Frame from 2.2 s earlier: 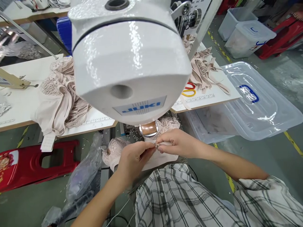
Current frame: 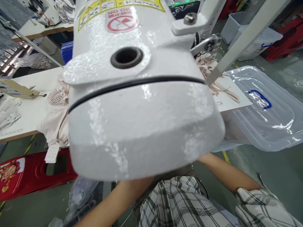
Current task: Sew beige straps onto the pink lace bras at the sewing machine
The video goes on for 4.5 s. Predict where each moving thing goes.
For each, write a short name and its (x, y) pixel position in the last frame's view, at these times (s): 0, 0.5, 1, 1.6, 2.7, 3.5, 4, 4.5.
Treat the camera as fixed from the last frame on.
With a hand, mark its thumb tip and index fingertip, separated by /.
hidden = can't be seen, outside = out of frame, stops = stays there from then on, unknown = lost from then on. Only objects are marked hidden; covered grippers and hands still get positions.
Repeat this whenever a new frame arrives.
pink lace bra: hidden hidden (194, 154) (193, 154) (131, 196) (153, 176) (163, 171) (152, 177)
red and yellow scissors: (196, 99) (196, 99) (196, 99) (196, 99) (196, 99) (196, 99) (196, 99) (194, 126)
left hand: (150, 152)/(153, 141) (150, 151)/(151, 140) (153, 151)/(152, 139) (151, 152)/(151, 139) (95, 187)/(107, 182) (133, 166)/(139, 161) (143, 161)/(142, 170) (137, 162)/(140, 169)

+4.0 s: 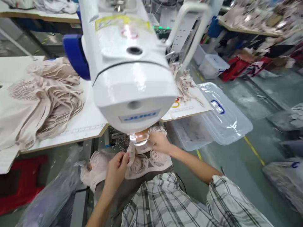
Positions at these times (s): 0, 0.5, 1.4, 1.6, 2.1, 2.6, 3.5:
pink lace bra: (148, 161) (138, 166) (133, 166) (133, 166) (131, 165) (143, 165) (156, 143)
red and yellow scissors: (176, 102) (176, 121) (153, 162) (147, 163) (149, 162) hidden hidden
left hand: (129, 153)/(128, 163) (124, 154)/(126, 161) (124, 152)/(125, 160) (126, 153)/(129, 157) (121, 151)/(124, 155) (114, 154)/(121, 151) (143, 142)/(144, 138)
right hand: (148, 135)/(145, 136) (170, 123)/(171, 122) (152, 167)/(146, 157) (147, 169)/(142, 158) (149, 163)/(144, 156) (162, 115)/(162, 117) (147, 123)/(149, 123)

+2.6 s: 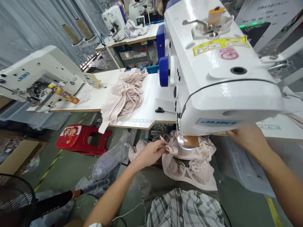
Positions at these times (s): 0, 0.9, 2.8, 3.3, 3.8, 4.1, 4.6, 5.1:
pink lace bra: (188, 169) (209, 153) (199, 148) (196, 148) (200, 148) (204, 157) (201, 173) (194, 179)
left hand: (163, 147)/(168, 147) (195, 147)/(194, 143) (182, 138)/(182, 141) (184, 138)/(184, 142) (184, 138)/(185, 139) (188, 145)/(189, 144) (191, 163)/(191, 166) (194, 171)/(191, 183)
right hand: (219, 125)/(219, 127) (201, 129)/(203, 130) unknown

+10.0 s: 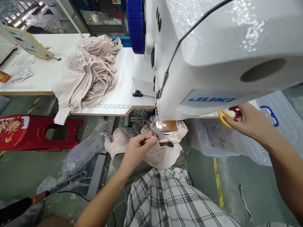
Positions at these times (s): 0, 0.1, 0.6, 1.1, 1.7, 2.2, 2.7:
pink lace bra: (162, 154) (163, 154) (164, 160) (165, 159) (180, 156) (181, 157) (177, 161)
red and yellow scissors: hidden (233, 127) (179, 153) (181, 155) (209, 122) (230, 98) (230, 98)
beige bra strap: hidden hidden hidden hidden hidden (216, 118) (183, 140)
left hand: (156, 139)/(155, 143) (157, 139)/(156, 143) (161, 146)/(162, 149) (162, 144)/(160, 149) (175, 146)/(166, 153) (174, 144)/(164, 153) (175, 146)/(166, 154)

